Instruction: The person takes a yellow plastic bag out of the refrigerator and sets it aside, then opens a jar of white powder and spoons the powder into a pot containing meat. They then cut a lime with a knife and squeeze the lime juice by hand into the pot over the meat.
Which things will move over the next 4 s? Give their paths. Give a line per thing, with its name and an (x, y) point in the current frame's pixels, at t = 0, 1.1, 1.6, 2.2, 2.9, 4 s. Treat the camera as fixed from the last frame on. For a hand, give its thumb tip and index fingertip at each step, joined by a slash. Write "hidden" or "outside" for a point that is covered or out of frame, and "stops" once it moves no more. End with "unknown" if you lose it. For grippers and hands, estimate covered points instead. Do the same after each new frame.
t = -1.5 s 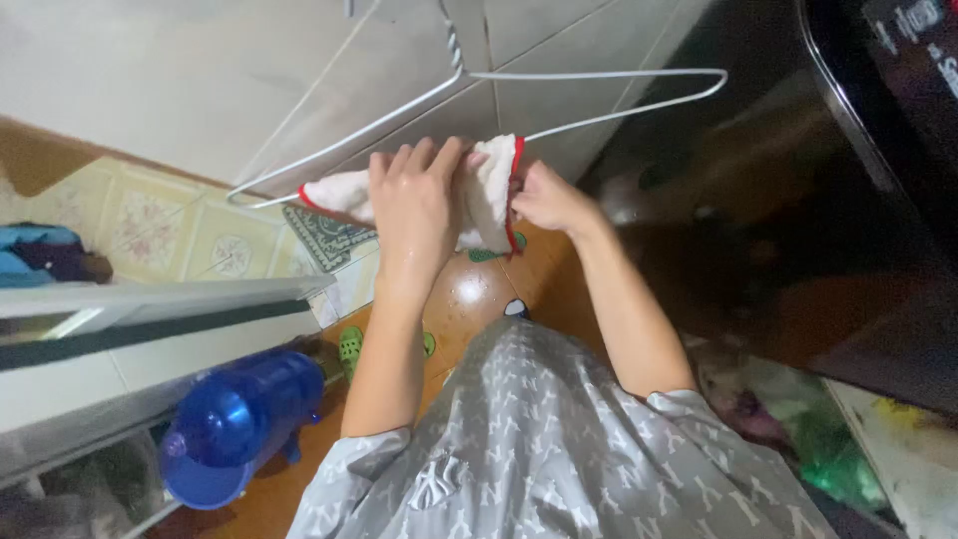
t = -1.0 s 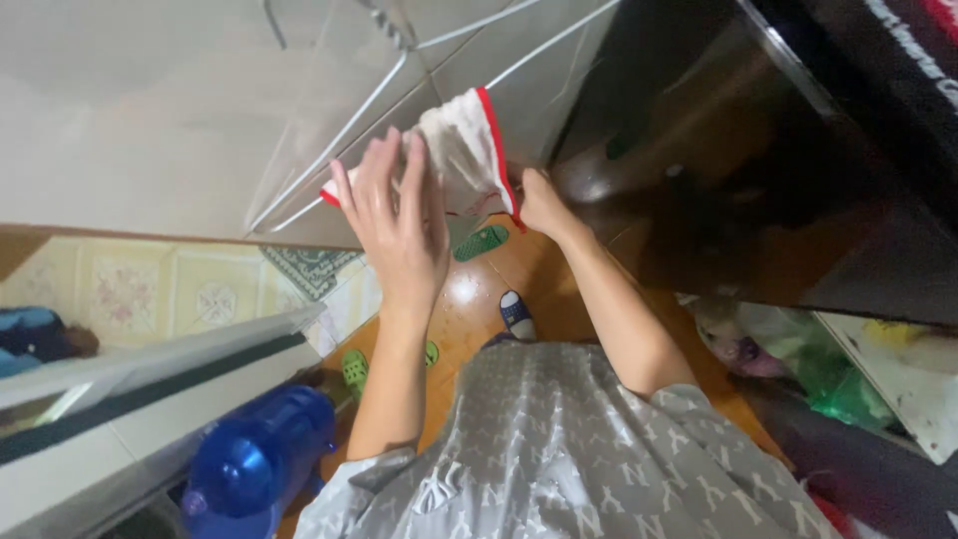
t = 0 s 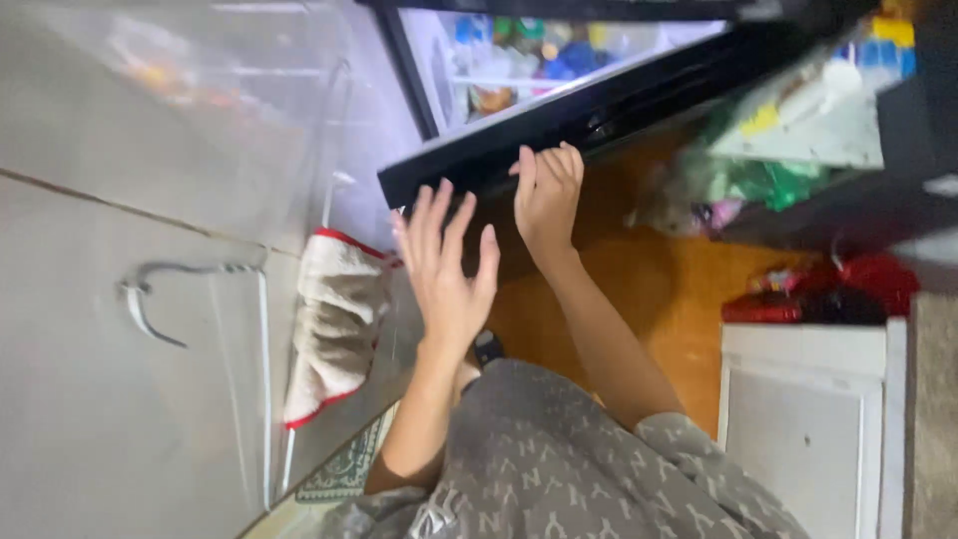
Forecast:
black refrigerator door: (584, 135) (819, 320) (788, 286) stops
yellow plastic bag: hidden (738, 278) (664, 255) (688, 250) (718, 258) (822, 511)
left hand: (486, 231)/(469, 197) (787, 385)/(798, 376) (650, 244)/(655, 242) (651, 240)/(655, 236) (653, 246)/(655, 234) (778, 445)/(787, 439)
right hand: (527, 148)/(521, 168) outside (662, 269)/(667, 259) (680, 277)/(683, 274) (721, 345)/(729, 323) (737, 512)/(759, 533)

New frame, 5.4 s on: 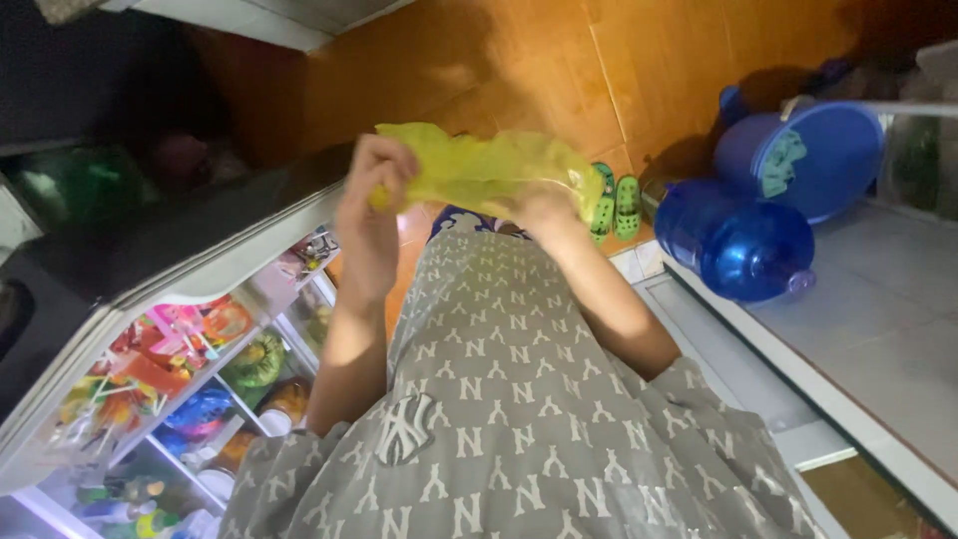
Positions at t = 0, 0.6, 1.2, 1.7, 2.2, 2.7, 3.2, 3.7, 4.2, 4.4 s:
yellow plastic bag: (486, 169) (406, 111) (411, 68) outside outside outside outside (521, 252) (455, 421) (405, 441)
green lime: hidden hidden (457, 105) outside outside outside outside outside hidden hidden
left hand: (398, 191)/(411, 211) (365, 219)/(352, 198) (363, 156)/(334, 136) outside outside outside outside (558, 288)/(542, 325) (505, 499)/(511, 468) (445, 452)/(432, 447)
right hand: (491, 204)/(512, 167) (427, 130)/(425, 94) (479, 97)/(471, 122) outside outside outside outside (532, 145)/(524, 143) (391, 381)/(388, 381) (354, 443)/(371, 440)

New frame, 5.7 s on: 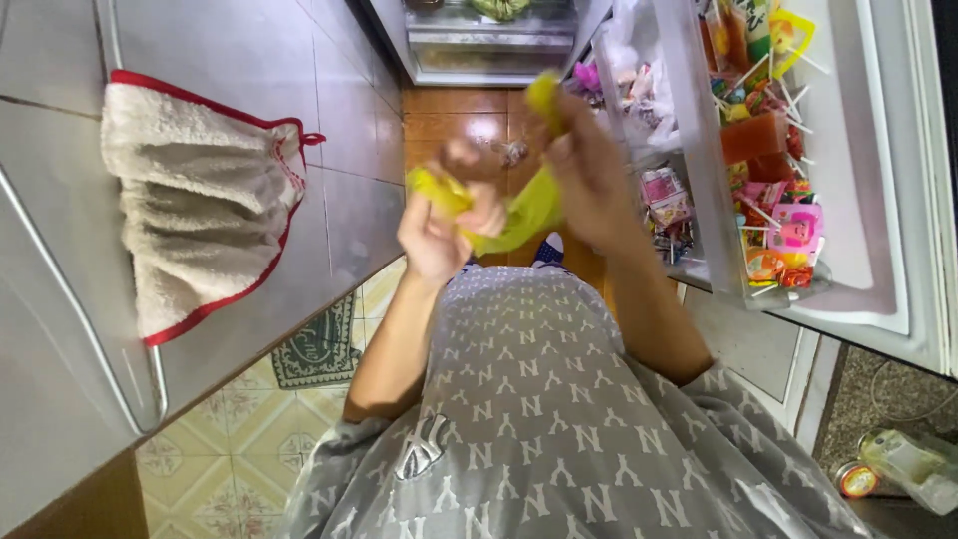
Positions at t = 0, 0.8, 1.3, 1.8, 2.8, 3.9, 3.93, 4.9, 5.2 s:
yellow plastic bag: (516, 207) (531, 149) (523, 209) (530, 201) (514, 176) (631, 74) stops
small clear plastic bag with red contents: (512, 153) (512, 153) (512, 153) (512, 153) (512, 153) (512, 153) (512, 153) (523, 136) (609, 144)
left hand: (422, 169)/(470, 171) (510, 159)/(528, 153) (539, 182)/(536, 181) (521, 143)/(529, 155) (591, 218)/(591, 208) (484, 171)/(483, 165) (482, 169)/(481, 163) (516, 132)/(517, 120) (610, 132)/(614, 103)
right hand: (554, 140)/(535, 101) (534, 180)/(525, 150) (550, 184)/(534, 209) (560, 182)/(545, 160) (562, 170)/(533, 158) (513, 200)/(519, 198) (511, 198)/(519, 193) (522, 144)/(531, 124) (588, 153)/(609, 138)

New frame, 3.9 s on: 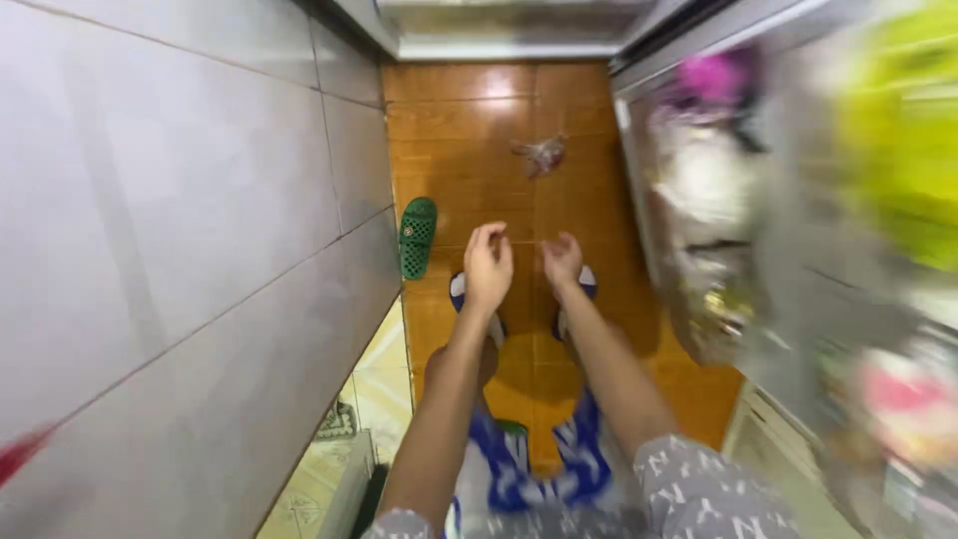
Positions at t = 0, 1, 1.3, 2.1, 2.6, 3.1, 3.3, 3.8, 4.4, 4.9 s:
black refrigerator door: (823, 255) (823, 255) (823, 255) (823, 255) (922, 85) (370, 92) stops
small clear plastic bag with red contents: (542, 154) (588, 246) (810, 313) hidden hidden hidden hidden hidden hidden hidden
left hand: (500, 241)/(498, 229) (580, 257)/(580, 227) (892, 379)/outside outside unknown
right hand: (540, 245)/(551, 236) (589, 270)/(614, 239) (743, 312)/(791, 276) outside outside outside unknown

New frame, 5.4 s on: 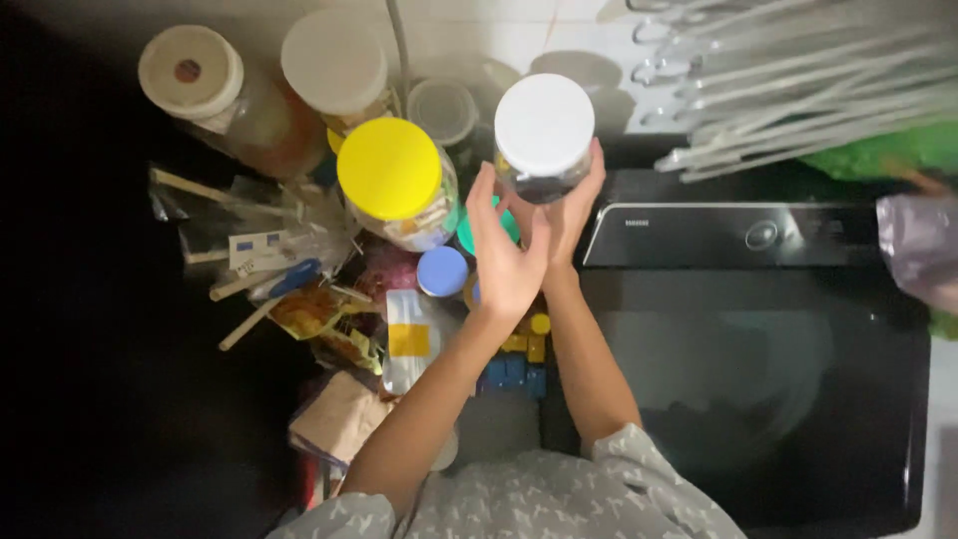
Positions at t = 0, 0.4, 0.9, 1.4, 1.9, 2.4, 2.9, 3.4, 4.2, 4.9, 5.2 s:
clear jar with white lid: (543, 138) (613, 334) (519, 461) (519, 399) (519, 407) (519, 407) (519, 407) (519, 407) hidden hidden hidden
clear jar of white powder: hidden (524, 209) (524, 209) (524, 209) (524, 209) (516, 184) (530, 238) outside outside outside outside
yellow jar lid: hidden (525, 189) (525, 189) (525, 189) (525, 189) (515, 164) (570, 257) outside outside outside outside
left hand: (541, 213)/(487, 170) (495, 354)/(481, 318) (518, 507)/(493, 412) (517, 436)/(495, 367) (526, 396)/(517, 339) (542, 208)/(521, 172) (484, 311)/(443, 275) outside/(518, 512) outside outside outside
right hand: (505, 184)/(597, 145) (548, 354)/(657, 337) (486, 467)/(559, 444) (505, 420)/(561, 394) (555, 356)/(563, 327) (502, 179)/(543, 141) (531, 260)/(615, 195) outside outside outside outside

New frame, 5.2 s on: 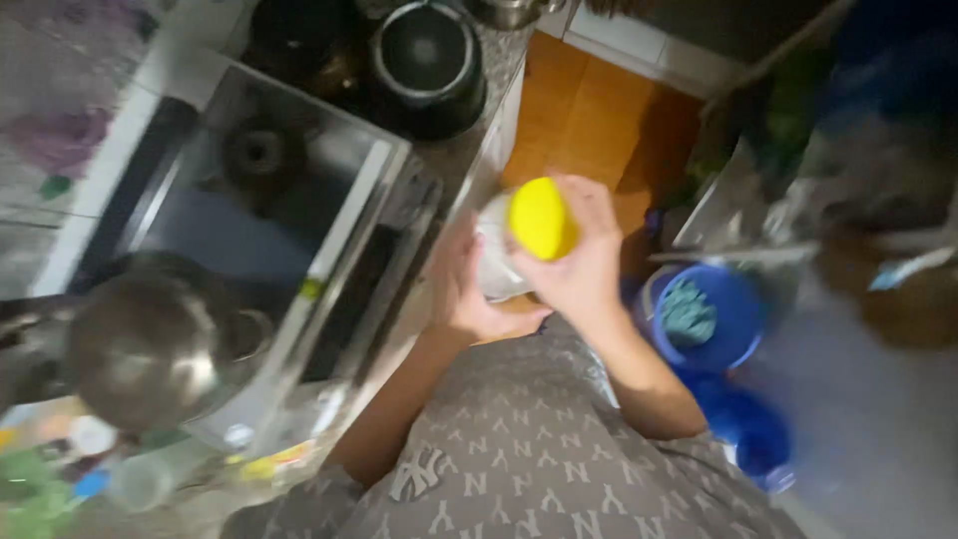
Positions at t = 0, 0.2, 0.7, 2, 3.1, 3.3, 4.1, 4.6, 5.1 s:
clear jar of white powder: (506, 252) (529, 178) (513, 33) (411, 1) (413, 1) (413, 1) outside outside (426, 2)
yellow jar lid: (539, 219) (566, 104) outside outside (359, 166) stops
left hand: (532, 307)/(468, 221) (575, 197)/(527, 141) (544, 90)/(487, 28) outside/(378, 37) (396, 188)/(396, 200) (460, 63)/(381, 88) outside outside (485, 1)/outside
right hand: (510, 243)/(546, 186) (536, 163)/(554, 73) outside outside (449, 131)/(420, 136) outside/(454, 8) outside (448, 51)/(436, 55) (453, 58)/(430, 66)

